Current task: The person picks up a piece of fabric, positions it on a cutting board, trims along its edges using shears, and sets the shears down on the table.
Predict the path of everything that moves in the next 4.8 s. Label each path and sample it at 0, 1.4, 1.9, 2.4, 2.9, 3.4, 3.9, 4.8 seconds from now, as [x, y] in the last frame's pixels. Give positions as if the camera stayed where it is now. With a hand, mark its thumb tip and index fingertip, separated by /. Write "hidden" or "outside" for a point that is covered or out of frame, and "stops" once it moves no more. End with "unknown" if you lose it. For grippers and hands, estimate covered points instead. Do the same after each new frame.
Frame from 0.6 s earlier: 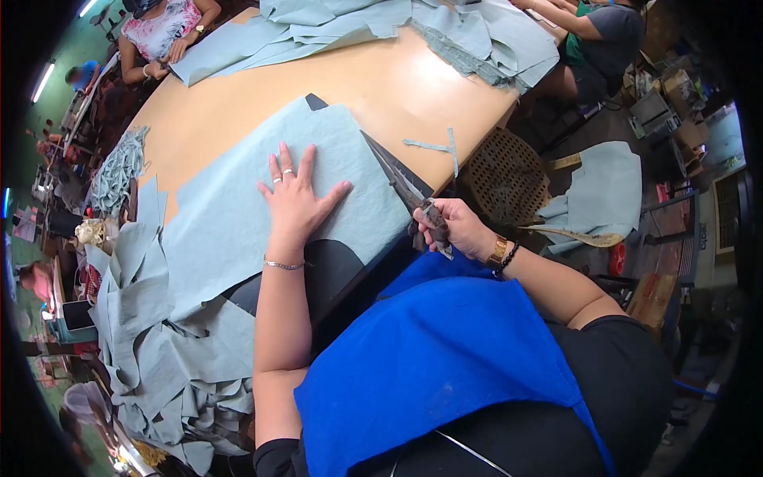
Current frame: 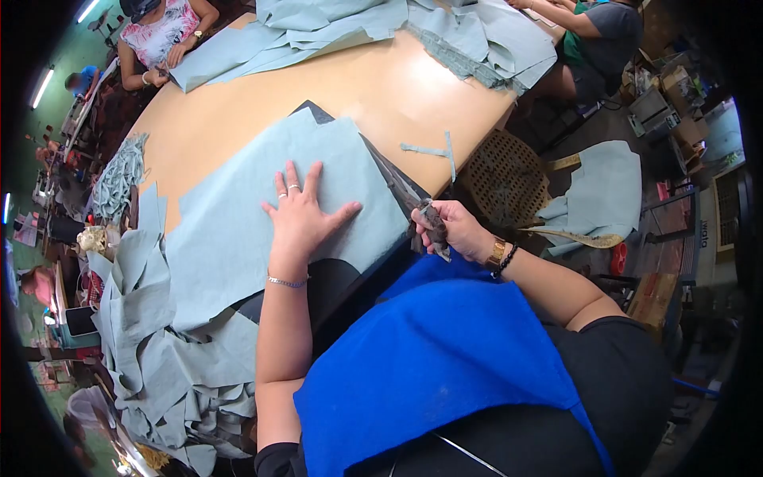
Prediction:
pale green fabric piece: [272, 215] [280, 231] [252, 229] [151, 240] stops
large metal shears: [415, 203] [415, 202] [456, 120] [473, 91] stops
thin fabric scrap strips: [439, 153] [439, 153] [439, 153] [427, 167] [435, 216] hidden hidden hidden
left hand: [357, 210]/[314, 166] [375, 239]/[332, 191] [197, 227]/[191, 211] [309, 376]/[336, 229] outside/[607, 456] [294, 313]/[275, 298] [313, 326]/[274, 297] [182, 251]/[174, 256]
right hand: [412, 211]/[419, 229] [417, 215]/[415, 226] [464, 133]/[468, 144] [416, 138]/[407, 119] [445, 222]/[445, 200] [493, 203]/[498, 184] [482, 212]/[484, 208] [373, 159]/[374, 147]

